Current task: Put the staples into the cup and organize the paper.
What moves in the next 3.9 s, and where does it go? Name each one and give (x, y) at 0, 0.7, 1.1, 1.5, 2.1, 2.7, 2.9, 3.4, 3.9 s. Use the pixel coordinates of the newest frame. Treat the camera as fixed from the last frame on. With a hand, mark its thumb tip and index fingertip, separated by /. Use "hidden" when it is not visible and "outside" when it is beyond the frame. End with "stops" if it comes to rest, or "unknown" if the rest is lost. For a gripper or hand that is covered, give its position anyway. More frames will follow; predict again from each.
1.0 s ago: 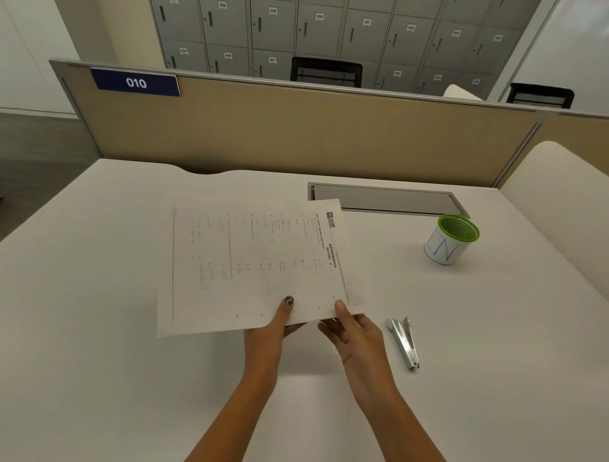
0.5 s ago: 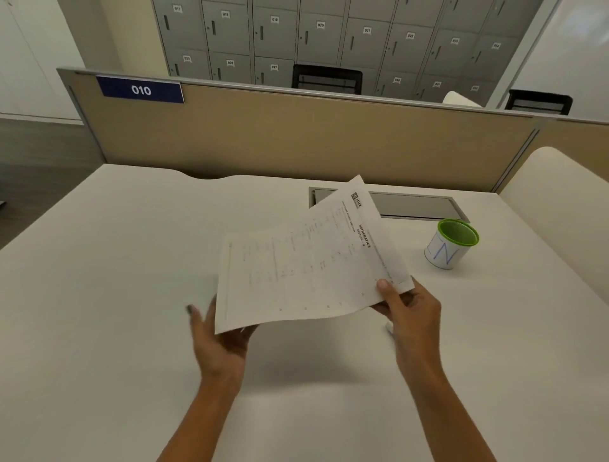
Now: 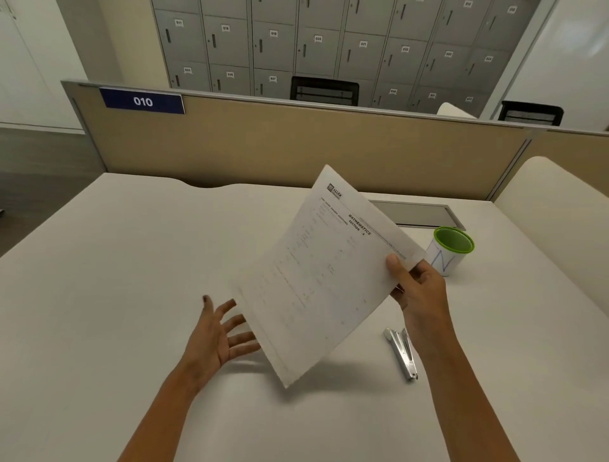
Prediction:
stack of white printed worksheets: (322, 274) (312, 266) (312, 257) (312, 266) (309, 257) (285, 218) (278, 211) (271, 208) (273, 211)
left hand: (210, 293)/(244, 297) (259, 261)/(254, 255) (258, 251)/(253, 249) (261, 274)/(261, 270) (257, 284)/(259, 281) (244, 231)/(245, 232) (241, 222)/(243, 224) (243, 209)/(239, 210) (252, 213)/(237, 200)
right hand: (391, 256)/(390, 244) (374, 227)/(368, 213) (357, 267)/(360, 259) (349, 288)/(353, 281) (344, 295)/(345, 286) (319, 246)/(322, 242) (310, 236)/(314, 230) (298, 221)/(307, 208) (289, 222)/(296, 210)

